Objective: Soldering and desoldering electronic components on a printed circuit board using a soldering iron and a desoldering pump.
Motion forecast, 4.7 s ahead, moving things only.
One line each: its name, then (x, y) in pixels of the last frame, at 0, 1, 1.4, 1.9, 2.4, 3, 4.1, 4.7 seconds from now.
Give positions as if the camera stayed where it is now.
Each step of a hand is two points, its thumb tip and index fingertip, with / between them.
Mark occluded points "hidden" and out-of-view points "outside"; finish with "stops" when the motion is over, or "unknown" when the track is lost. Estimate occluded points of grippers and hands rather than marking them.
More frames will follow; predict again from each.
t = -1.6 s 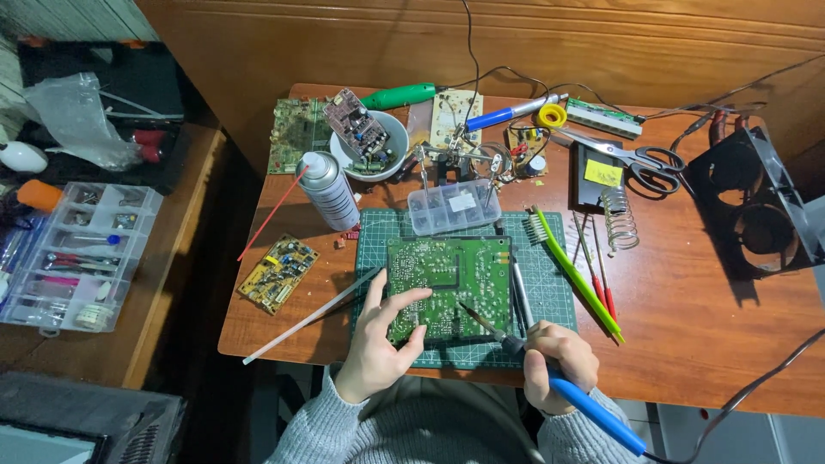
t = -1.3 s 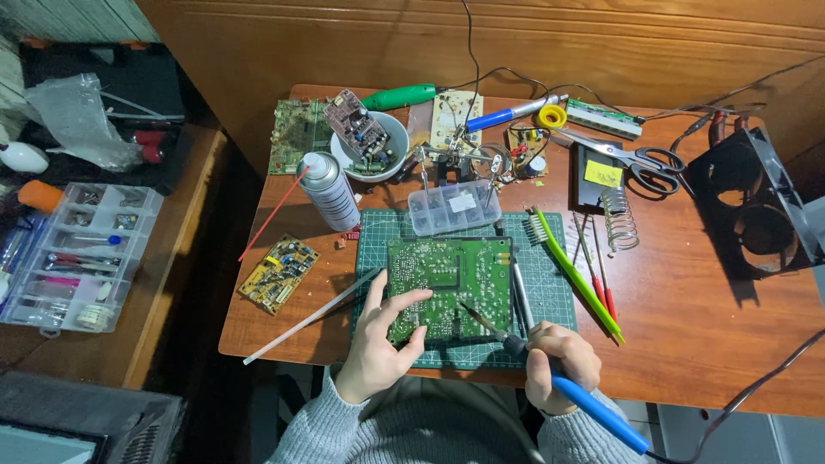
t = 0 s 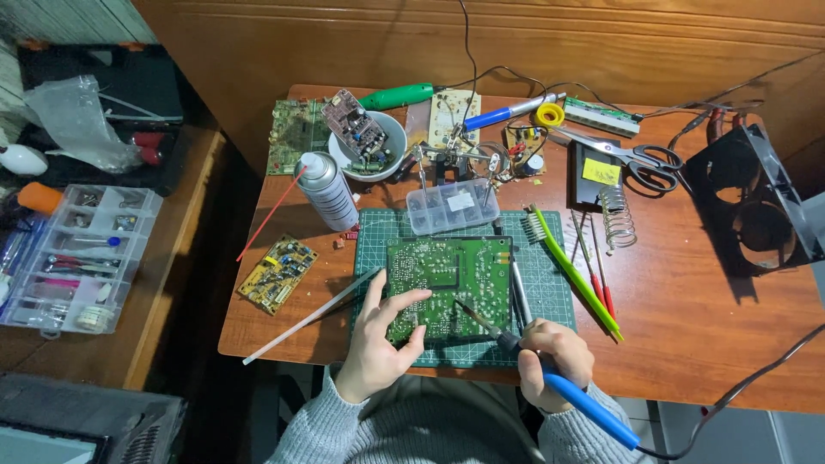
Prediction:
blue-handled soldering iron: (548, 376) (553, 378) (558, 382) (557, 381) (559, 382) (549, 397) stops
right hand: (524, 351)/(522, 351) (529, 344)/(531, 357) (533, 349)/(534, 362) (534, 350)/(536, 361) (535, 350)/(535, 361) (533, 373)/(527, 373) (527, 367)/(523, 370) (527, 364)/(523, 369)

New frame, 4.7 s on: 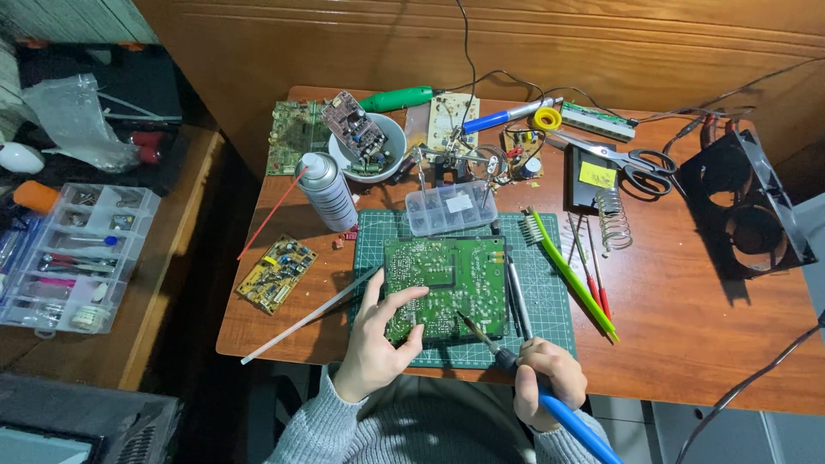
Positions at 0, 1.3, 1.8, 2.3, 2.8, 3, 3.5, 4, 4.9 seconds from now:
large green circuit board: (443, 289) (442, 284) (411, 238) (437, 251) stops
blue-handled soldering iron: (541, 393) (567, 392) (575, 393) (570, 389) (566, 388) (558, 384) (558, 347) (549, 344) (552, 352)
left hand: (418, 328)/(423, 292) (408, 314)/(397, 277) (373, 282)/(347, 250) (402, 300)/(386, 263) (408, 304)/(400, 261) (406, 303)/(399, 258) (416, 281)/(412, 244) (442, 298)/(441, 238) (441, 296)/(440, 253)
right hand: (523, 365)/(520, 370) (575, 391)/(564, 373) (583, 388)/(571, 369) (571, 371)/(560, 362) (553, 358)/(545, 356) (541, 355)/(535, 355) (529, 313)/(532, 328) (527, 314)/(532, 338) (526, 319)/(533, 340)

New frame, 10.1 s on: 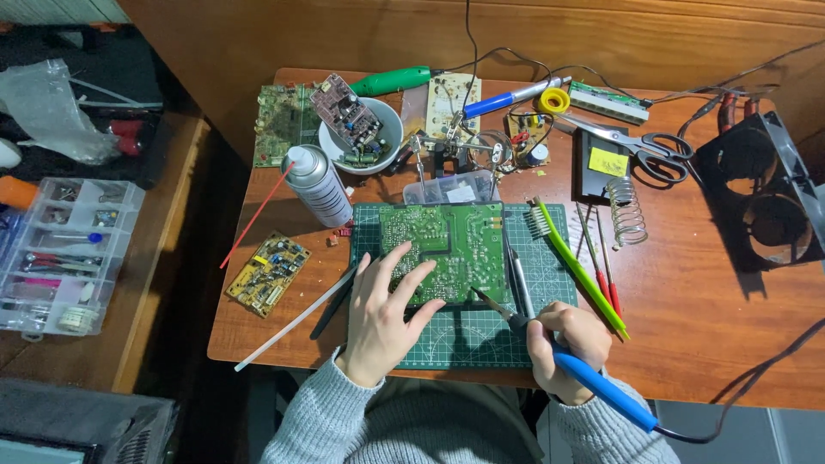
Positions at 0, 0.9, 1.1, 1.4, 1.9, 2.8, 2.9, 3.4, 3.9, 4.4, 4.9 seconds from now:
blue-handled soldering iron: (562, 357) (564, 362) (564, 364) (562, 366) (569, 367) (581, 364) (581, 364) (579, 364) stops
right hand: (532, 322)/(540, 340) (535, 324)/(544, 348) (537, 327)/(542, 349) (533, 328)/(543, 350) (543, 329)/(545, 347) (559, 328)/(558, 338) (559, 327)/(558, 339) (553, 327)/(553, 341) (543, 325)/(546, 343) (541, 329)/(544, 347) (549, 326)/(549, 345)

